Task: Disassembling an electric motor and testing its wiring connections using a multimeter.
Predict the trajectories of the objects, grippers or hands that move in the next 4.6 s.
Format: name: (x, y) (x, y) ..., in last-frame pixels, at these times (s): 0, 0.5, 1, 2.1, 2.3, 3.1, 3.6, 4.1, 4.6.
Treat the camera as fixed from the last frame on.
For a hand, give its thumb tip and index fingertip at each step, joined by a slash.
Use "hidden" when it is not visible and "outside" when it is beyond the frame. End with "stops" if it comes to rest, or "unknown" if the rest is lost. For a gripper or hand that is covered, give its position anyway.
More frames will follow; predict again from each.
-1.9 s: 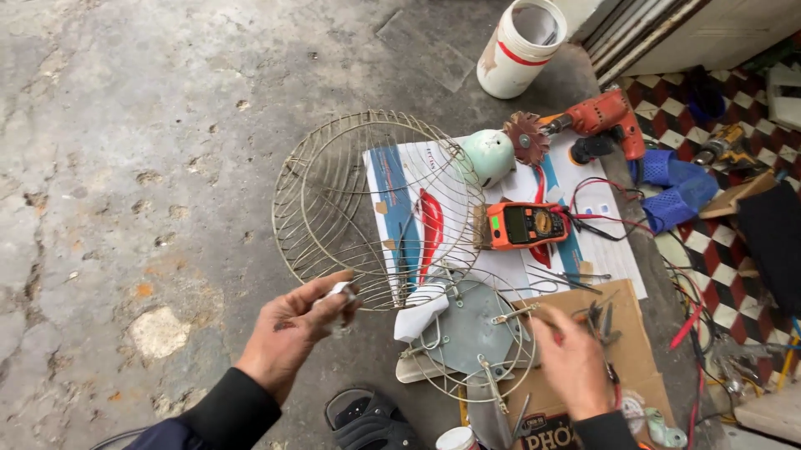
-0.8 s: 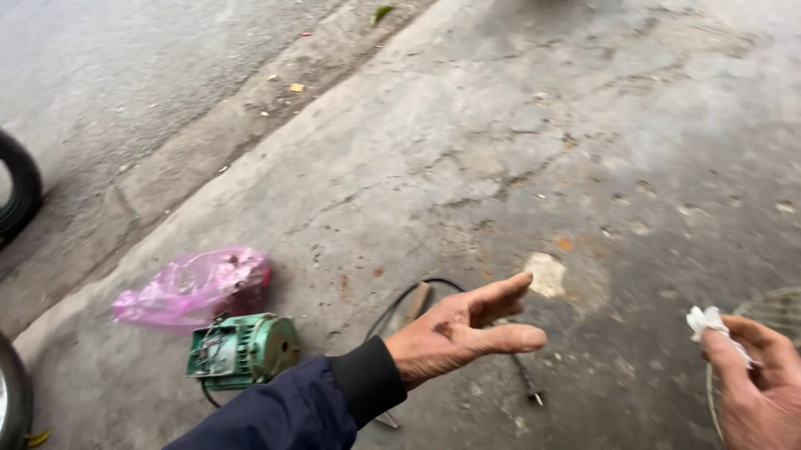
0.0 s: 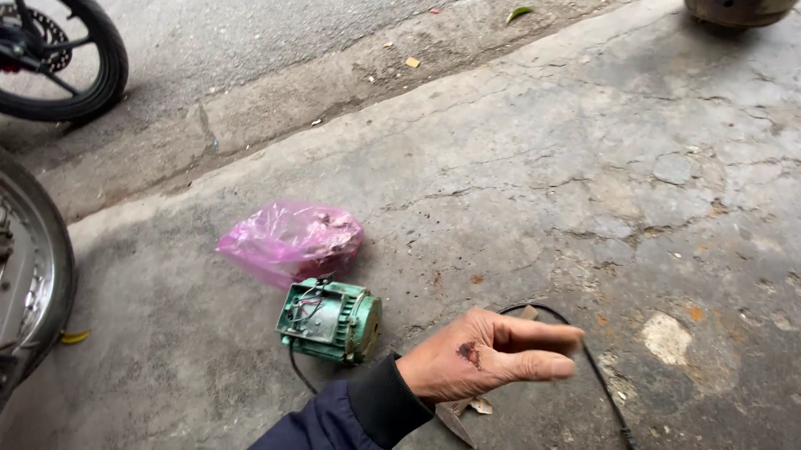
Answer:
crumpled white tissue: (732, 401) (625, 360) (618, 370) (618, 379) (620, 377) (612, 384) (613, 385) (618, 383) (621, 384)
left hand: (564, 372)/(581, 342) (425, 312)/(413, 266) (432, 378)/(366, 246) (437, 412)/(446, 284) (446, 416)/(450, 287) (461, 423)/(444, 285) (443, 417)/(431, 279) (453, 365)/(454, 304) (440, 348)/(435, 366)

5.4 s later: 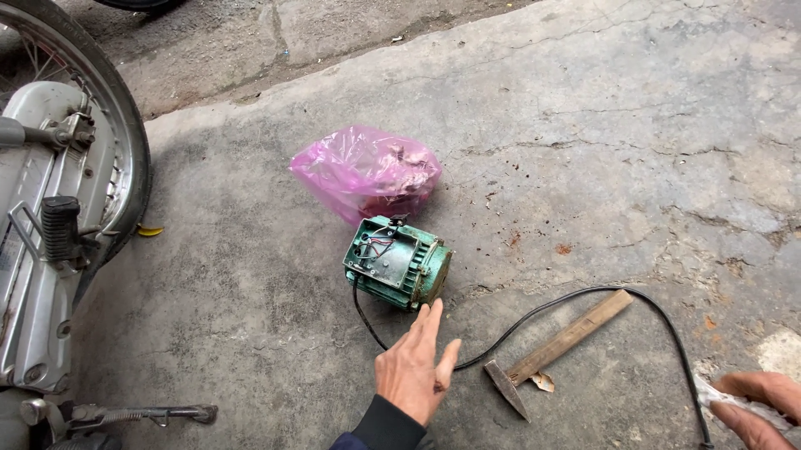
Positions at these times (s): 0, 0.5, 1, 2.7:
crumpled white tissue: (728, 399) (725, 397) outside hidden
left hand: (457, 339)/(436, 300) (401, 338)/(346, 311) (458, 373)/(461, 358) (370, 274)/(363, 266)
right hand: (713, 407)/(715, 381) (711, 404)/(711, 381) outside (798, 320)/outside

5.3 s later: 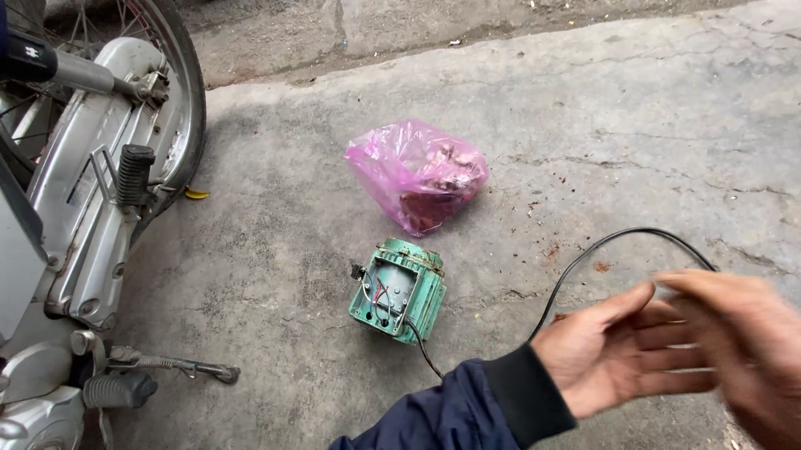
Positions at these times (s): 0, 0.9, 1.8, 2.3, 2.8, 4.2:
green electric motor with black power cord: (398, 291) (398, 291) (403, 300) (540, 359) outside outside
left hand: (637, 285)/(691, 303) (341, 300)/(346, 299) (362, 299)/(368, 303) (490, 333)/(489, 329) outside outside
right hand: (693, 314)/(675, 278) (433, 299)/(453, 318) (419, 301)/(432, 320) (588, 383)/(604, 420) outside outside

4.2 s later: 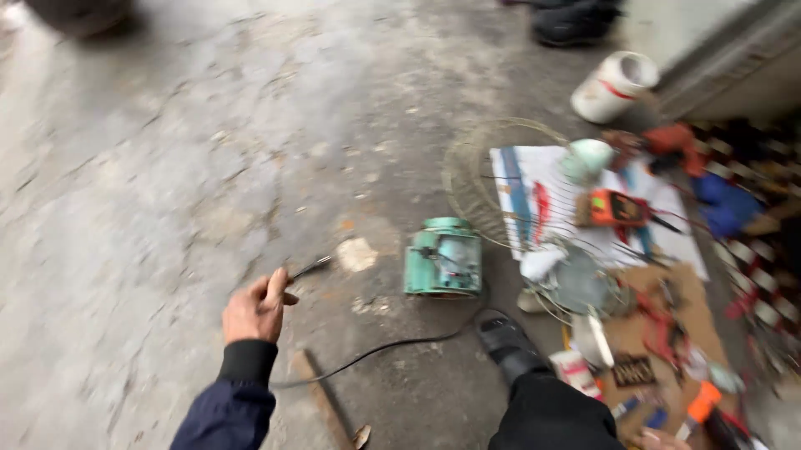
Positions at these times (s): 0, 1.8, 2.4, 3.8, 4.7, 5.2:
black analog multimeter: hidden outside (795, 386) (693, 258) (626, 326) (567, 307)
red test probe with lead: hidden (789, 313) (789, 313) (740, 295) (684, 280) (713, 287)
black test probe with lead: hidden hidden hidden hidden (738, 314) (782, 326)
left hand: (283, 277)/(295, 297) (539, 269)/(553, 230) (691, 415)/(721, 370) (730, 299)/(686, 228) (603, 306)/(601, 293) (550, 294)/(574, 286)
right hand: (639, 434)/(636, 426) outside (794, 401)/outside (717, 296)/(711, 276) (655, 356)/(641, 334) (639, 351)/(613, 302)

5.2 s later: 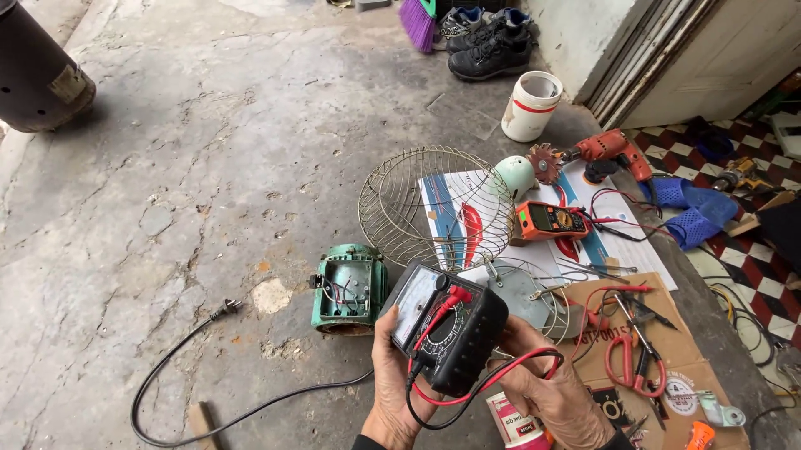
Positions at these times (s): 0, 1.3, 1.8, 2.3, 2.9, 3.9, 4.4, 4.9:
black analog multimeter: (442, 325) outside outside outside stops
wooden-handled hammer: (204, 429) (204, 429) (204, 429) outside (222, 390) outside stops
left hand: (397, 307)/(438, 297) outside/(189, 445) outside outside outside outside outside outside

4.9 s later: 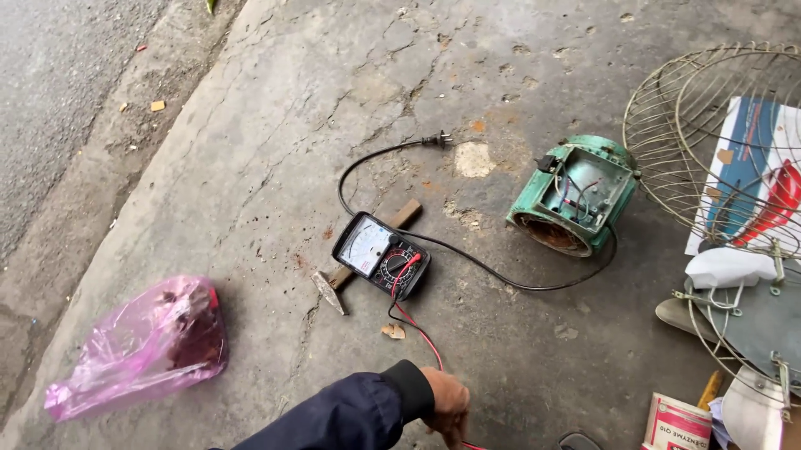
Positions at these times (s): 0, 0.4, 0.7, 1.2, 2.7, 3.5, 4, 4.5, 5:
red test probe with lead: hidden (789, 381) (639, 354) (629, 325) (456, 285) (463, 287) (468, 288) (510, 195) (504, 186)
black test probe with lead: hidden hidden (710, 368) (705, 296) (639, 210) (669, 167) (642, 224) (651, 239) (650, 242)
left hand: (451, 446)/(455, 444) (664, 406)/(694, 358) (689, 371)/(699, 358) (651, 346)/(646, 349) (457, 280)/(467, 279) unknown
right hand: (790, 415)/(760, 392) (663, 414)/(647, 390) (632, 427)/(615, 400) (682, 307)/(640, 278) (644, 185)/(625, 177) (643, 158)/(634, 172) (635, 187)/(621, 178) (644, 198)/(635, 196) (641, 201)/(632, 200)

